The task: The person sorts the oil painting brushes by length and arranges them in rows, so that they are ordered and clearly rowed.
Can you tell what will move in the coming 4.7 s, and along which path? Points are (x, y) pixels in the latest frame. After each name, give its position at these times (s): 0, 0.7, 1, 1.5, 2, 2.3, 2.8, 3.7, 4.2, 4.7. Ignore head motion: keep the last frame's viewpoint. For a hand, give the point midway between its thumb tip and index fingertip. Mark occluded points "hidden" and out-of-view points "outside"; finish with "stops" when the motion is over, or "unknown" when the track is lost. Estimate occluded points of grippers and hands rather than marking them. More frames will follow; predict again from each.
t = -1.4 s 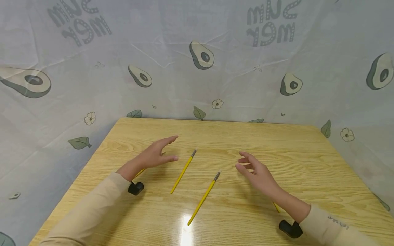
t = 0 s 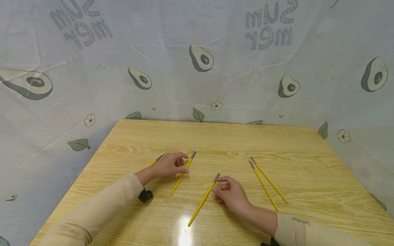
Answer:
short yellow paintbrush: (183, 173) (184, 173) (184, 172) (183, 171) (184, 170) (183, 168) (184, 168) (183, 167) (183, 167) (182, 163)
short yellow paintbrush: (204, 200) (204, 200) (204, 199) (204, 199) (204, 198) (204, 199) (208, 203) (209, 204) (213, 205) (214, 201)
left hand: (193, 164) (193, 167) (194, 168) (193, 167) (193, 165) (192, 164) (193, 163) (191, 161) (191, 160) (189, 156)
right hand: (217, 185) (211, 187) (210, 188) (210, 189) (211, 190) (210, 190) (211, 192) (211, 194) (212, 194) (212, 187)

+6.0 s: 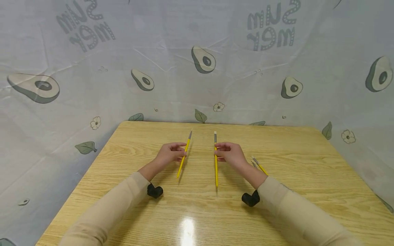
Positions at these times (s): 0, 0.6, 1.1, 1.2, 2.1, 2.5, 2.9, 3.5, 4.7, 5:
short yellow paintbrush: (185, 155) (185, 150) (186, 146) (186, 145) (191, 143) (193, 142) stops
short yellow paintbrush: (216, 159) (213, 151) (213, 146) (213, 145) (210, 143) stops
left hand: (190, 149) (190, 144) (191, 139) (191, 139) (197, 139) (197, 138) (198, 138) (199, 140) stops
right hand: (218, 149) (215, 141) (216, 137) (216, 136) (213, 135) (212, 135) stops

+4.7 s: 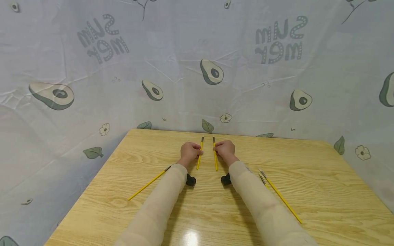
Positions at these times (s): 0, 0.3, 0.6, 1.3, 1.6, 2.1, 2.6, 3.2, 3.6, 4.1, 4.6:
long yellow paintbrush: (263, 181) (263, 181) (263, 181) (263, 181) (263, 181) (263, 181) (263, 181) (263, 181) (263, 181) (263, 181) (276, 201)
left hand: (206, 151) (206, 151) (206, 150) (206, 149) (205, 147) (199, 147) (185, 159) (171, 167) (167, 173) (167, 175) (167, 176)
right hand: (218, 147) (218, 147) (218, 147) (218, 146) (220, 145) (228, 143) (236, 155) (250, 165) (260, 170) (271, 181) (275, 192)

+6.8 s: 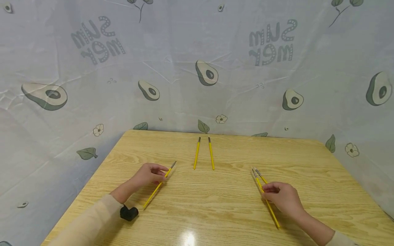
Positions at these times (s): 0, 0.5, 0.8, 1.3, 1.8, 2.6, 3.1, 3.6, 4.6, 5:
long yellow paintbrush: (160, 184) (168, 187) (172, 189) (179, 193) (184, 196) (190, 199) stops
long yellow paintbrush: (266, 199) (254, 197) (244, 196) (230, 196) (220, 199) (208, 202) (205, 202) stops
left hand: (171, 174) (179, 177) (184, 180) (190, 185) (194, 187) (198, 191) (199, 192) stops
right hand: (266, 193) (254, 190) (244, 189) (230, 188) (220, 191) (208, 196) (206, 197) stops

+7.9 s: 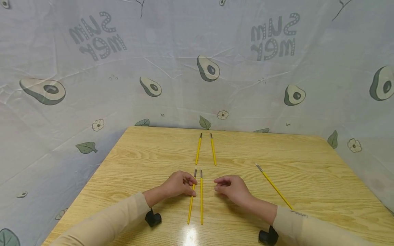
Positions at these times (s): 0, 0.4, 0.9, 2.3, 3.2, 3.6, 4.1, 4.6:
long yellow paintbrush: (277, 190) (277, 190) (277, 190) (277, 188) (279, 190) (279, 191) (273, 189) (260, 190)
right hand: (218, 185) (233, 181) (257, 178) (273, 179) (270, 181) (269, 181) (265, 179) (253, 181)

